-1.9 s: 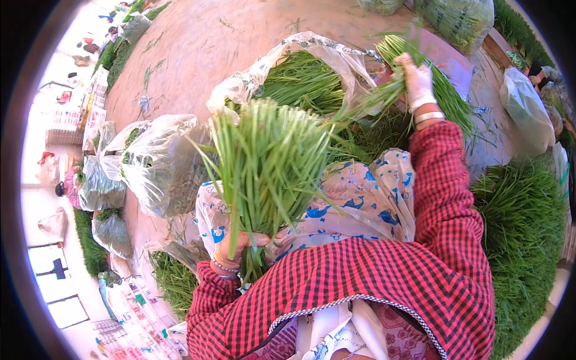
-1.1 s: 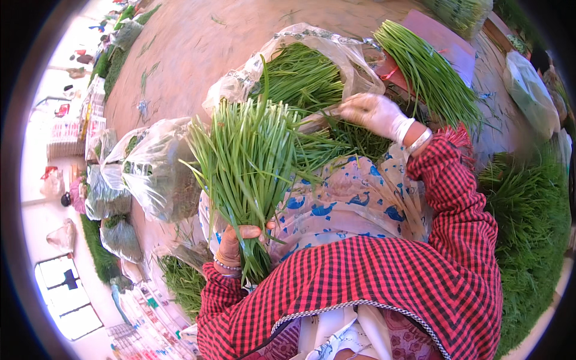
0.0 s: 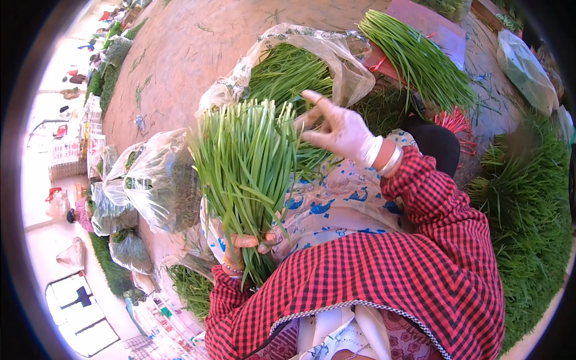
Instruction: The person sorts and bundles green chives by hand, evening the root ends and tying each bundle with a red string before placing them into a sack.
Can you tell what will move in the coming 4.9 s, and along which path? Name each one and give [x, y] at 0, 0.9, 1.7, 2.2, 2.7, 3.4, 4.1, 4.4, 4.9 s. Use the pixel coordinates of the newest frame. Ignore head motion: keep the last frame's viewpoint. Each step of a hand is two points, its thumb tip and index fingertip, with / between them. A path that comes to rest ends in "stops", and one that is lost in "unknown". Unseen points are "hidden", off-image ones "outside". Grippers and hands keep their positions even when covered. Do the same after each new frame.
large bunch of green chives: [247, 175] [277, 194] [286, 181] [263, 186] [254, 176] [266, 187] [263, 181] [268, 181] [271, 182]
left hand: [253, 241]/[268, 215] [285, 238]/[296, 208] [291, 236]/[299, 205] [271, 245]/[270, 213] [272, 234]/[269, 206] [274, 247]/[273, 214] [271, 245]/[271, 213] [276, 244]/[276, 212] [280, 240]/[278, 212]
right hand: [306, 132]/[304, 103] [292, 204]/[247, 178] [291, 58]/[286, 67] [337, 75]/[346, 66] [309, 136]/[312, 133] [323, 113]/[323, 112] [324, 117]/[323, 100] [318, 115]/[317, 118] [316, 115]/[317, 110]

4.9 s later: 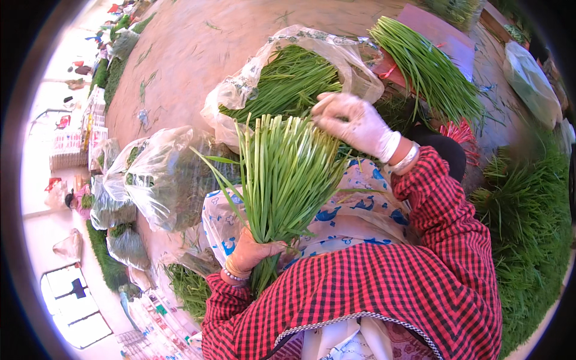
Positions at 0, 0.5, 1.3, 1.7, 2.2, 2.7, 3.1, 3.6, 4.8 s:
large bunch of green chives: [277, 186] [282, 190] [283, 188] [275, 185] [267, 188] [252, 177] [256, 176] [257, 173] [268, 189]
left hand: [284, 246]/[283, 217] [282, 249]/[283, 221] [269, 242]/[269, 219] [261, 226]/[253, 189] [246, 215]/[240, 186] [226, 211]/[217, 181] [227, 209]/[223, 179] [227, 206]/[222, 179] [229, 213]/[239, 186]
right hand: [326, 122]/[328, 117] [328, 124]/[326, 122] [355, 104]/[349, 99] [293, 176]/[293, 128] [314, 197]/[319, 187] [385, 161]/[390, 153] [303, 177]/[307, 180] [348, 158]/[351, 161] [356, 159]/[354, 156]

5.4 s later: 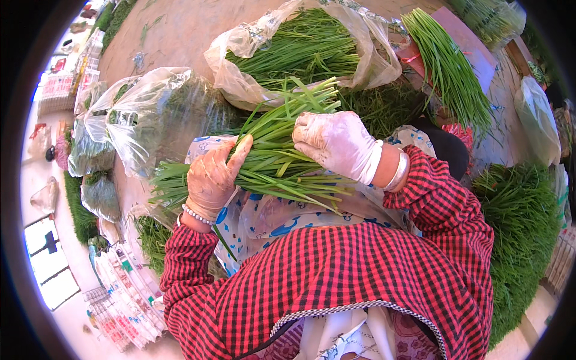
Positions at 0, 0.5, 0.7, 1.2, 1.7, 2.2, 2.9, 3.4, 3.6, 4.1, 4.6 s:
large bunch of green chives: [275, 153] [278, 165] [273, 157] [274, 159] [272, 156] [279, 163] [276, 157] [269, 161] [271, 150] [262, 131] [274, 139]
left hand: [230, 162]/[249, 137] [231, 168]/[245, 147] [222, 165]/[237, 145] [227, 166]/[244, 146] [224, 166]/[236, 146] [227, 167]/[243, 149] [226, 166]/[243, 143] [237, 172]/[247, 136] [235, 167]/[239, 130] [228, 163]/[225, 125] [232, 162]/[236, 132]
right hand: [301, 146]/[304, 141] [372, 165]/[377, 170] [390, 131]/[393, 129] [306, 127]/[330, 137] [392, 117]/[392, 120] [335, 131]/[331, 125] [361, 134]/[354, 127] [290, 179]/[288, 172] [301, 194]/[303, 188] [410, 246]/[401, 243] [326, 97]/[325, 96]

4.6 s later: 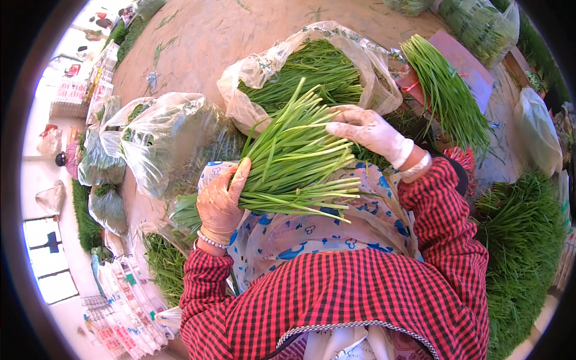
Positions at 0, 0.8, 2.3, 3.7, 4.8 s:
large bunch of green chives: [284, 166] [284, 157] [286, 149] [294, 164] [278, 153]
left hand: [244, 186]/[249, 159] [242, 183]/[247, 153] [290, 206]/[292, 182] [286, 227]/[293, 197] [283, 215]/[288, 182]
right hand: [331, 129]/[331, 127] [387, 124]/[385, 107] [312, 120]/[324, 77] [381, 116]/[386, 105] [316, 131]/[328, 116]

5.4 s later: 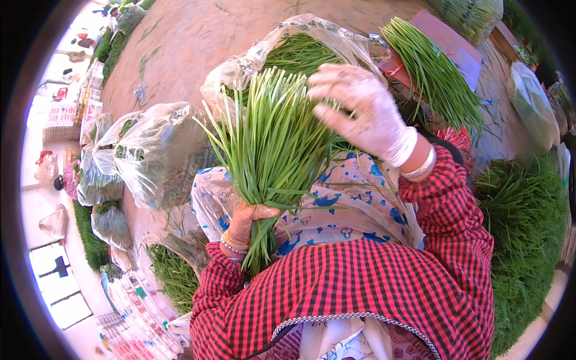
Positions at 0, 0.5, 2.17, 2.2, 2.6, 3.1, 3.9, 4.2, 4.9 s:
large bunch of green chives: [267, 151] [268, 151] [251, 149] [251, 149] [258, 146] [263, 148] [271, 144] stops
left hand: [273, 216]/[279, 184] [281, 214]/[281, 182] [266, 205]/[270, 186] [266, 205]/[270, 187] [257, 206]/[274, 204] [263, 205]/[280, 195] [275, 203]/[283, 181] [276, 205]/[284, 184] [268, 207]/[279, 193]
right hand: [321, 109]/[321, 92] [315, 110]/[320, 106] [311, 169]/[301, 159] [310, 167]/[299, 156] [301, 124]/[289, 93] [292, 135]/[284, 116] [313, 134]/[312, 135] [323, 122]/[313, 117] [391, 65]/[382, 61]

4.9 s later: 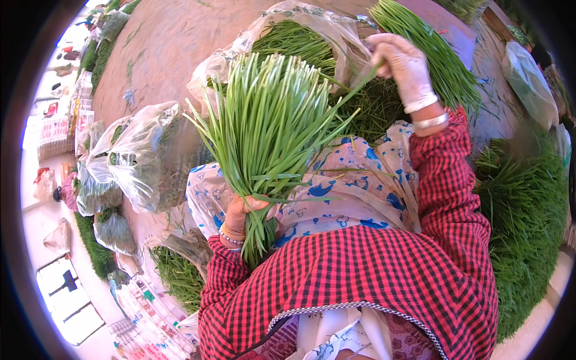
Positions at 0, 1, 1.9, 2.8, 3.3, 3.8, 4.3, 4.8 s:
large bunch of green chives: [263, 138] [263, 138] [260, 139] [254, 135] [247, 135] [249, 134] [252, 137] [260, 101]
left hand: [261, 202]/[272, 186] [254, 198]/[260, 206] [254, 200]/[262, 201] [254, 193]/[268, 175] [245, 199]/[260, 185] [248, 206]/[258, 181] [247, 209]/[255, 189] [273, 174]/[276, 141]
right hand: [378, 45]/[369, 42] [323, 93]/[324, 89] [345, 82]/[345, 78] [293, 151]/[289, 146] [371, 92]/[373, 87] [320, 97]/[321, 77] [370, 70]/[376, 68] [323, 111]/[291, 114]

